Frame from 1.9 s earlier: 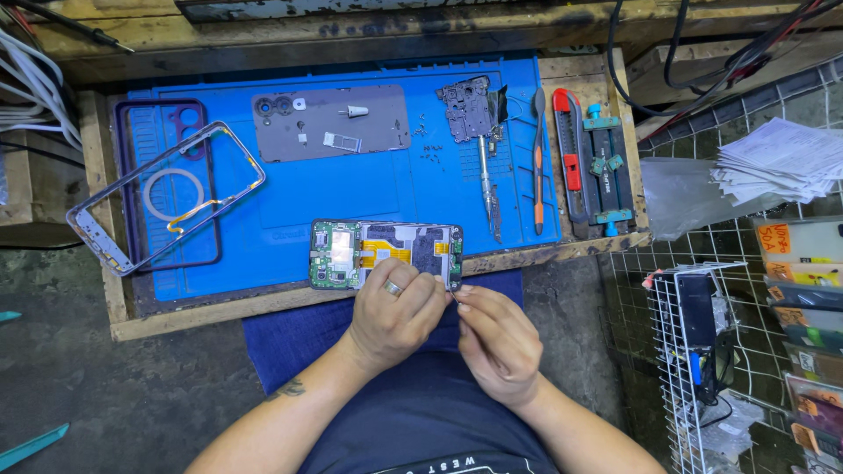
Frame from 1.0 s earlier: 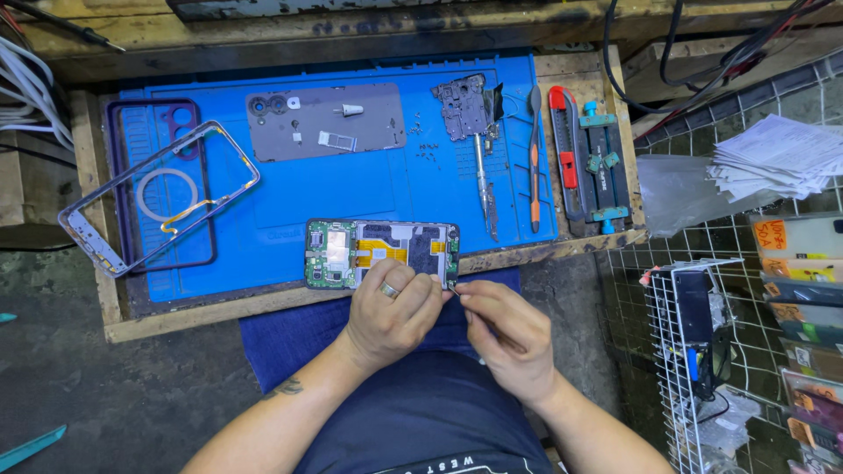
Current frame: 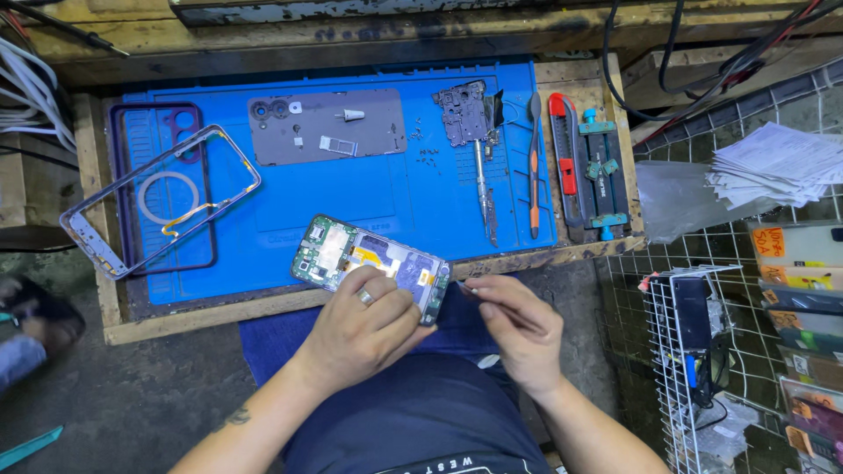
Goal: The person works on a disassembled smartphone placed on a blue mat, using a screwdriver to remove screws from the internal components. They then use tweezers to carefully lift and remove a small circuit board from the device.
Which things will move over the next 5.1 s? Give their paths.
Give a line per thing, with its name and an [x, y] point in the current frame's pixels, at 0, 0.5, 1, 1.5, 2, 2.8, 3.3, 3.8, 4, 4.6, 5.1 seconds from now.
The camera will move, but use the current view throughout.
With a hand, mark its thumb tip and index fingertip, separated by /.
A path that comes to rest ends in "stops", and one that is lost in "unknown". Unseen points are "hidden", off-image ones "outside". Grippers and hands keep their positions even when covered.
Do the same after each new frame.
opened smartphone with exposed internals: [371, 270] [353, 260] [354, 259] [353, 258] [355, 258] [366, 241] stops
thin pry tool with copper-brown handle: [506, 311] [475, 323] [480, 299] [466, 331] [478, 288] [463, 288] [463, 291] [463, 291] [499, 308] [438, 307] [427, 301]
small green circuit board: [436, 298] [407, 305] [407, 308] [406, 307] [407, 307] [401, 302] [417, 300] [412, 298] [408, 299] [403, 299] [389, 305]
left hand: [427, 333]/[414, 314] [398, 335]/[389, 317] [394, 337]/[384, 325] [393, 333]/[383, 325] [394, 334]/[384, 326] [386, 335]/[387, 296] [411, 317]/[410, 291] [409, 312]/[404, 289] [410, 311]/[403, 287] [406, 311]/[396, 286] [382, 326]/[368, 300]
right hand: [486, 308]/[480, 293] [457, 322]/[454, 308] [462, 295]/[454, 290] [445, 312]/[447, 303] [460, 284]/[455, 284] [462, 283]/[452, 288] [462, 284]/[448, 290] [460, 284]/[447, 290] [480, 302]/[470, 301] [418, 309]/[411, 289] [407, 315]/[409, 298]

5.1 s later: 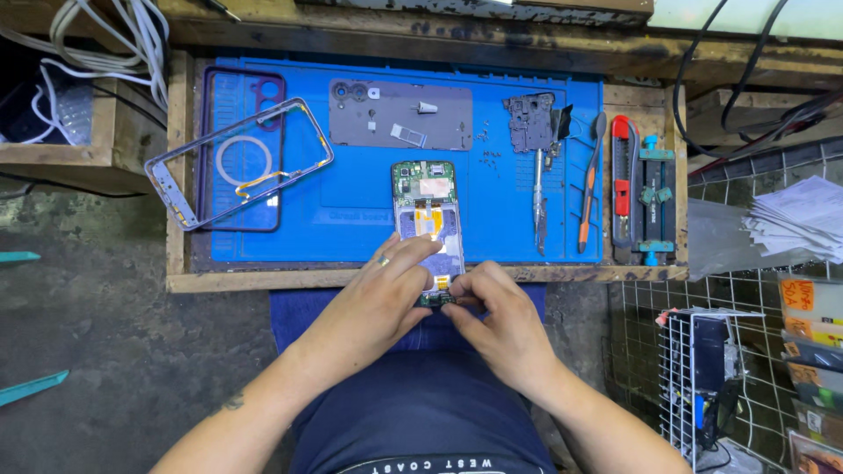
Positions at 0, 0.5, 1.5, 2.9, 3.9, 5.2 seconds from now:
thin pry tool with copper-brown handle: [472, 302] [473, 301] [474, 297] [493, 294] [499, 295] [505, 286]
small green circuit board: [436, 299] [437, 301] [437, 300] [445, 296] [446, 281] [460, 279]
left hand: [426, 318]/[420, 290] [428, 321]/[418, 298] [428, 321]/[421, 294] [434, 310]/[428, 298] [440, 300]/[438, 264] [367, 205]/[362, 200]
right hand: [449, 312]/[454, 295] [449, 311]/[462, 296] [452, 305]/[461, 293] [465, 301]/[472, 298] [467, 291]/[463, 275] [473, 287]/[476, 276]

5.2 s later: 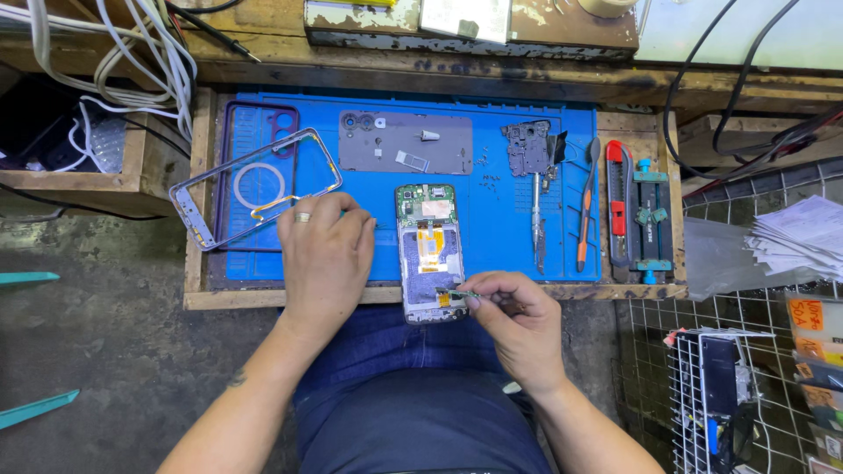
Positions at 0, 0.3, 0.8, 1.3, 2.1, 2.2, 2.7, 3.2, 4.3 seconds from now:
opened smartphone with exposed internals: [431, 253] [431, 253] [431, 253] [431, 253] [444, 263] [444, 266] [444, 228] stops
thin pry tool with copper-brown handle: [504, 302] [502, 298] [503, 296] [506, 288] [483, 330] [488, 331] [507, 282] hidden [588, 257]
small green circuit board: [461, 295] [461, 292] [456, 289] [449, 279] [370, 255] [378, 264] [386, 274] [429, 276] [430, 269]
left hand: [372, 224]/[368, 220] [371, 227]/[370, 203] [437, 293]/[432, 290] [434, 289]/[428, 290] [356, 264]/[354, 257] [363, 273]/[361, 264] [377, 286]/[376, 271] [420, 287]/[419, 274] [416, 280]/[419, 268]
right hand: [474, 302]/[476, 292] [471, 298]/[474, 288] [468, 296]/[467, 285] [479, 286]/[470, 269] [477, 342]/[460, 315] [491, 337]/[468, 317] [505, 282]/[487, 265] [520, 268]/[512, 237] [568, 273]/[612, 232]

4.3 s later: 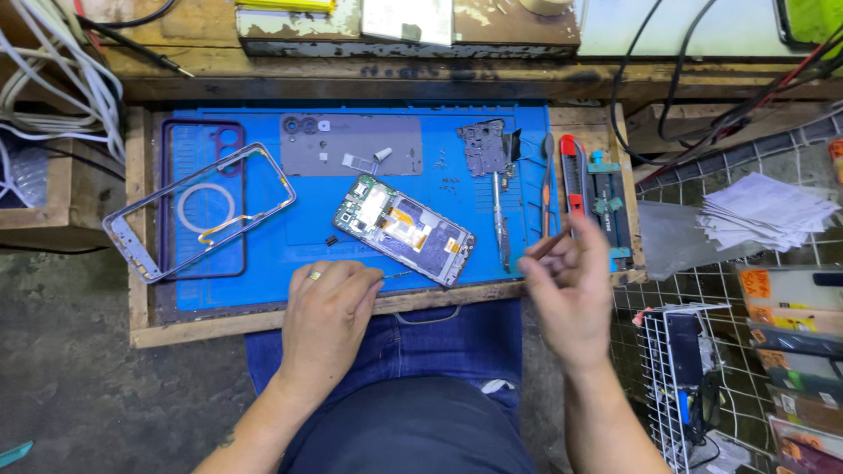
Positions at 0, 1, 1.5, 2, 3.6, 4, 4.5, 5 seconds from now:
thin pry tool with copper-brown handle: [545, 248] [508, 206] stops
small green circuit board: [391, 276] [383, 270] [386, 272] [382, 265] [376, 263] [378, 271] stops
translucent squeeze bottle with needle tip: hidden hidden hidden hidden hidden [476, 224] [451, 255] [448, 255]
left hand: [378, 288]/[379, 277] [366, 283]/[365, 270] [367, 284]/[366, 270] [367, 282]/[362, 267] [364, 278]/[359, 267] [363, 278]/[360, 270] stops
right hand: [528, 265]/[564, 221] [525, 229]/[539, 207] [539, 37]/[544, 21] outside unknown

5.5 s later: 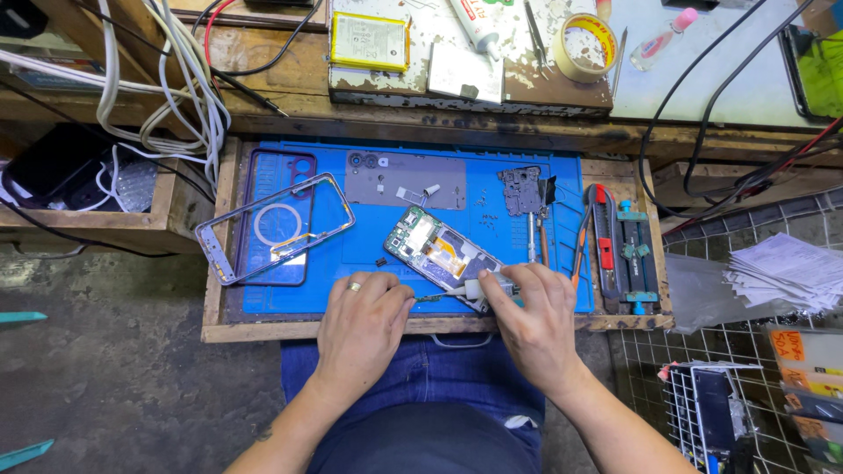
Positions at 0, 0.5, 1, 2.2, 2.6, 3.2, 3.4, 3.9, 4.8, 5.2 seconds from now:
translucent squeeze bottle with needle tip: [493, 288] [492, 290] [496, 288] [582, 182] [546, 5] [523, 19] stops
dark metal tweezers: [535, 34] [535, 34] [535, 34] [535, 34] [546, 21] outside outside [485, 290] [477, 293] [476, 293]
right hand: [499, 300]/[482, 273] [500, 303]/[482, 276] [505, 304]/[488, 274] [564, 197]/[586, 164] [532, 11]/outside [545, 33]/[549, 21] [579, 21]/outside [481, 283]/[484, 272] [462, 298]/[468, 286] [462, 298]/[467, 286]

